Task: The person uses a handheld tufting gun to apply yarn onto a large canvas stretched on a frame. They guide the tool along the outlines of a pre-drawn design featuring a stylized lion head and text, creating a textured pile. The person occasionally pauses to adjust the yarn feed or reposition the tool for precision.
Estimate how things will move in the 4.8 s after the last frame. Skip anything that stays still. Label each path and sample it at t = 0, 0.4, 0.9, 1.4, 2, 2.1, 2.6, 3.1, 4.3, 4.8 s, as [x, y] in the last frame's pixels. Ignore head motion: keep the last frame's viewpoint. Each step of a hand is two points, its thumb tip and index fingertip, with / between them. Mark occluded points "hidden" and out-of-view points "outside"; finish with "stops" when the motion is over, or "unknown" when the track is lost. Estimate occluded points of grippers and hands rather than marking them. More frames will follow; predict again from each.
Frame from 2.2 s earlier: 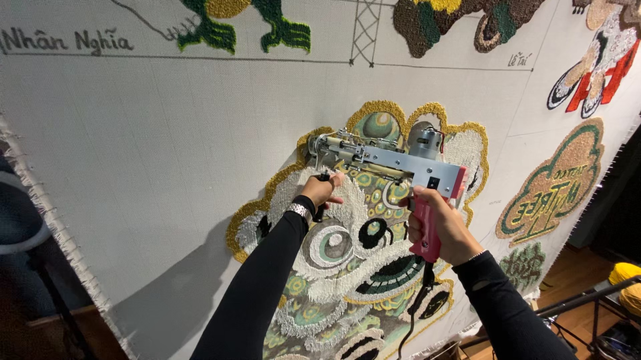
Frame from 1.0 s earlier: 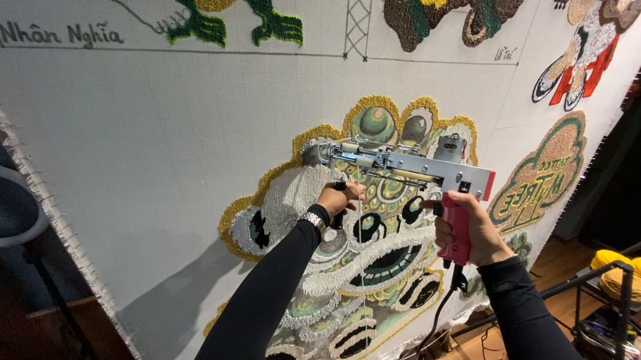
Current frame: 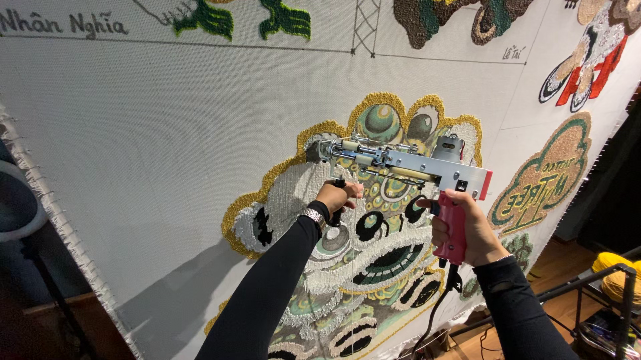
pink and silver tufting gun: [430, 167] [457, 176] [442, 185] [444, 195] [437, 196] [437, 193] [442, 178] [444, 173] [419, 161] [400, 153]
left hand: [360, 185]/[360, 191] [380, 191]/[379, 193] [337, 192]/[362, 193] [332, 193]/[366, 199] [362, 211]/[365, 212] [363, 212]/[365, 210] [361, 188]/[365, 197] [364, 181]/[366, 197] [349, 174]/[349, 184] [338, 168]/[332, 182]
right hand: [451, 192]/[419, 204] [487, 205]/[456, 210] [490, 200]/[446, 207] [498, 209]/[446, 220] [488, 212]/[432, 225] [487, 205]/[434, 220] [496, 192]/[438, 213] [494, 186]/[436, 209] [461, 170]/[408, 196] [426, 166]/[395, 197]

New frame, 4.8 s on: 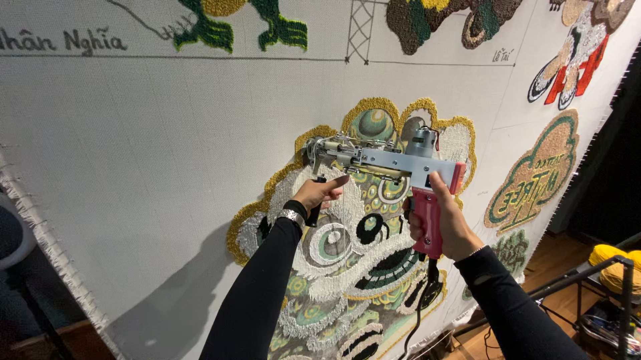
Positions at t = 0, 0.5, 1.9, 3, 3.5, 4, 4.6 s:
pink and silver tufting gun: [406, 164] [402, 165] [436, 176] [428, 173] [426, 174] [415, 167] [391, 164]
left hand: [343, 180]/[336, 195] [340, 178]/[333, 195] [364, 196]/[365, 197] [362, 197]/[358, 202] [360, 197]/[356, 205] [351, 191]/[347, 196] [334, 189]/[329, 198]
right hand: [436, 176]/[406, 208] [433, 175]/[404, 207] [484, 185]/[427, 209] [476, 182]/[420, 209] [472, 181]/[419, 207] [460, 175]/[411, 203] [420, 173]/[387, 200]

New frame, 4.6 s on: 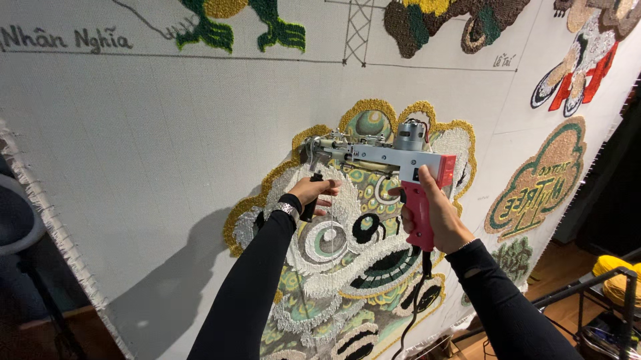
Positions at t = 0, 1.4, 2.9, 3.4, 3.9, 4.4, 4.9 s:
pink and silver tufting gun: [398, 160] [402, 161] [442, 173] [435, 173] [428, 168] [404, 161] [406, 159]
left hand: [340, 182]/[335, 192] [338, 177]/[330, 188] [368, 189]/[373, 193] [366, 190]/[367, 196] [362, 183]/[359, 188] [345, 176]/[343, 179] [342, 172]/[341, 173]
right hand: [425, 168]/[391, 194] [431, 172]/[402, 201] [490, 184]/[432, 208] [481, 183]/[426, 208] [472, 179]/[421, 203] [431, 170]/[399, 195] [431, 167]/[405, 196]

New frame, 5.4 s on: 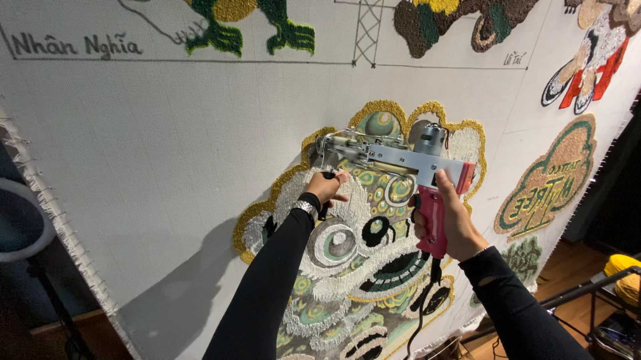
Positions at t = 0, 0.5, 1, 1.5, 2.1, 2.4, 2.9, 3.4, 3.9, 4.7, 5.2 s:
pink and silver tufting gun: [412, 162] [424, 167] [461, 178] [451, 183] [464, 198] [463, 198] [461, 197] [460, 198] [456, 192] [452, 181] [448, 176]
left hand: [346, 174]/[345, 175] [358, 180]/[352, 172] [381, 190]/[380, 200] [370, 190]/[353, 206] [319, 158]/[314, 158] [317, 158]/[315, 160] [329, 182]/[323, 185] [328, 164]/[324, 164] [363, 196]/[350, 192] [373, 199]/[372, 209] [372, 195]/[369, 206]
right hand: [441, 174]/[414, 206] [464, 178]/[418, 205] [512, 189]/[446, 214] [504, 198]/[449, 221] [519, 223]/[456, 237] [517, 223]/[459, 236] [517, 220]/[460, 233] [517, 221]/[457, 240] [514, 214]/[450, 234] [506, 195]/[446, 221] [500, 186]/[442, 216]

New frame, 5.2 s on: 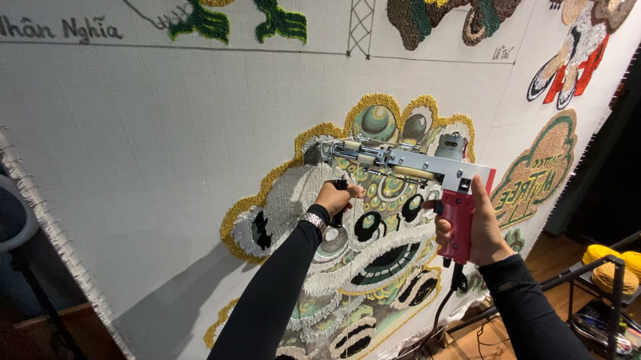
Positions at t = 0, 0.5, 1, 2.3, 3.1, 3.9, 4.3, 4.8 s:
pink and silver tufting gun: [433, 167] [430, 167] [402, 156] [399, 162] [442, 168] [440, 170] [436, 170] [433, 169]
left hand: [360, 187]/[358, 197] [361, 185]/[356, 194] [343, 172]/[338, 186] [336, 169]/[332, 176] [369, 178]/[369, 186] [363, 193]/[364, 197] [361, 191]/[360, 199] [362, 191]/[357, 198]
right hand: [481, 175]/[426, 205] [479, 175]/[424, 204] [434, 167]/[400, 195] [423, 173]/[399, 202] [484, 182]/[430, 201] [488, 183]/[431, 208] [482, 182]/[428, 208] [479, 181]/[427, 207]

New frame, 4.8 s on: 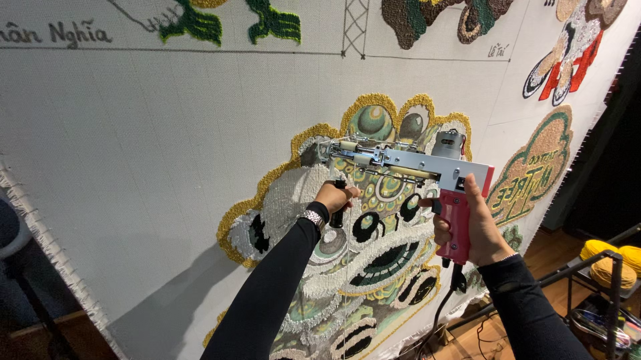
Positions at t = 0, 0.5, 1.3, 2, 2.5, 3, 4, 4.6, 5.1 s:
pink and silver tufting gun: [429, 166] [410, 159] [397, 151] [394, 148] [393, 148] [396, 154] [396, 159] [396, 163] [382, 160]
left hand: [358, 190]/[353, 196] [348, 183]/[340, 189] [316, 176]/[309, 186] [319, 173]/[313, 183] [319, 172]/[313, 185] [321, 174]/[313, 187] [311, 181]/[295, 162] [311, 178]/[300, 170] [304, 173]/[297, 170]
right hand: [474, 177]/[422, 204] [448, 168]/[405, 199] [421, 159]/[394, 191] [418, 157]/[389, 187] [416, 159]/[385, 189] [418, 166]/[387, 193] [422, 172]/[390, 199] [399, 193]/[394, 201] [385, 194]/[385, 198]

